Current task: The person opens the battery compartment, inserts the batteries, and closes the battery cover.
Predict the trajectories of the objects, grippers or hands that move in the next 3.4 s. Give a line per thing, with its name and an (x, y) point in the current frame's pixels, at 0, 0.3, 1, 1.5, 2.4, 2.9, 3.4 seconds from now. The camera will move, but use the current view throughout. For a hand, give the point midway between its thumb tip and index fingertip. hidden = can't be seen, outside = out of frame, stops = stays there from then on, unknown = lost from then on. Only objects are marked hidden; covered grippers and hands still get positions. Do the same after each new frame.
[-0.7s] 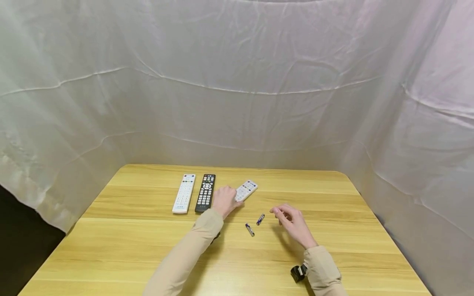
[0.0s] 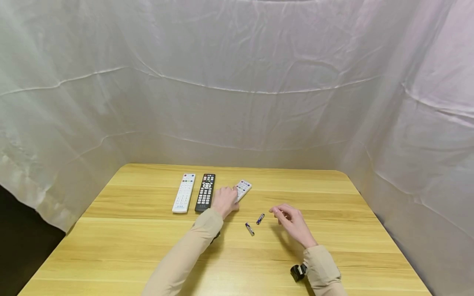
white remote control: (237, 194) (234, 194) (226, 191) (227, 195) (227, 199) (225, 203) (227, 208)
left hand: (237, 196) (234, 196) (228, 186) (228, 190) (225, 195) (223, 199) (223, 201)
right hand: (273, 211) (273, 211) (273, 211) (273, 212) (273, 212) (273, 215) (262, 218)

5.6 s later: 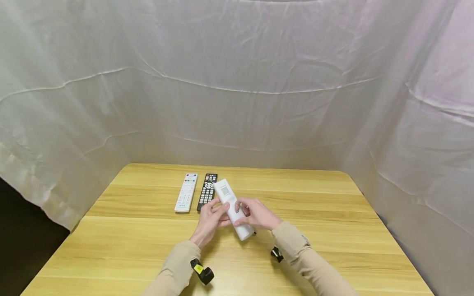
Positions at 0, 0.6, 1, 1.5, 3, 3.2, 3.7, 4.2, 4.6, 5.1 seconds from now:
white battery cover: (242, 224) (242, 225) (243, 226) (242, 225) (249, 215) (254, 215) (269, 212) (283, 211) (294, 210) (298, 209)
right hand: (237, 219) (237, 218) (237, 219) (238, 219) (248, 218) (253, 217) (268, 213) (282, 210) (293, 210) (297, 210)

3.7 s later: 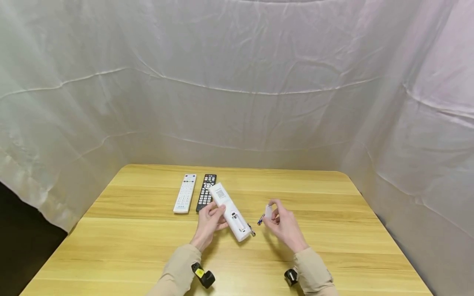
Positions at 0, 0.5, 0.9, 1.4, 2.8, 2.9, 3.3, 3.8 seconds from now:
white battery cover: (268, 212) (282, 211) (293, 210) (297, 210) (297, 213) stops
right hand: (267, 213) (281, 211) (292, 211) (297, 211) (300, 213) (299, 213) (272, 216) (264, 213)

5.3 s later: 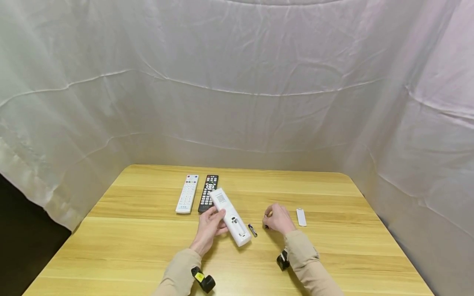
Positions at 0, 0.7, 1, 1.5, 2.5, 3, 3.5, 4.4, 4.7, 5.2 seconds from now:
blue and silver battery: (265, 221) (270, 216) (267, 212) (257, 215) (249, 225) stops
right hand: (267, 219) (270, 210) (268, 211) (259, 216) (250, 230) (245, 230) (249, 228) (249, 230) (251, 231) (252, 232)

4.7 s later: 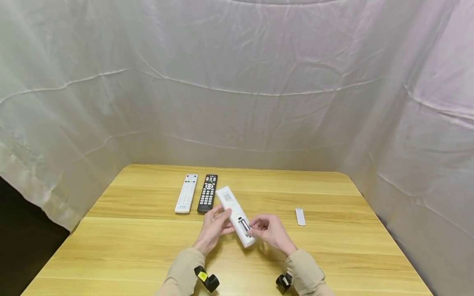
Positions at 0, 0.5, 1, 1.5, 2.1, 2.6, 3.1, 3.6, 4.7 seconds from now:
blue and silver battery: (253, 231) (253, 231) (253, 231) (253, 231) (253, 231) (254, 229) (254, 227) (255, 225) (257, 219)
right hand: (250, 230) (252, 232) (252, 233) (252, 232) (264, 223) (254, 228) (249, 227) (255, 231) (258, 218)

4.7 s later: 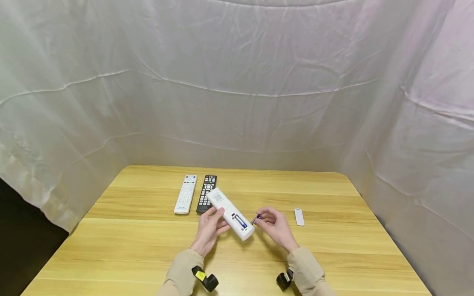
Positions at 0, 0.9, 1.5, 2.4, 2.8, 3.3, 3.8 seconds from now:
blue and silver battery: (256, 219) (247, 221) (245, 225) (248, 223) (247, 226) (246, 229) hidden
right hand: (257, 218) (252, 224) (251, 230) (252, 226) (250, 224) (243, 220) (241, 225)

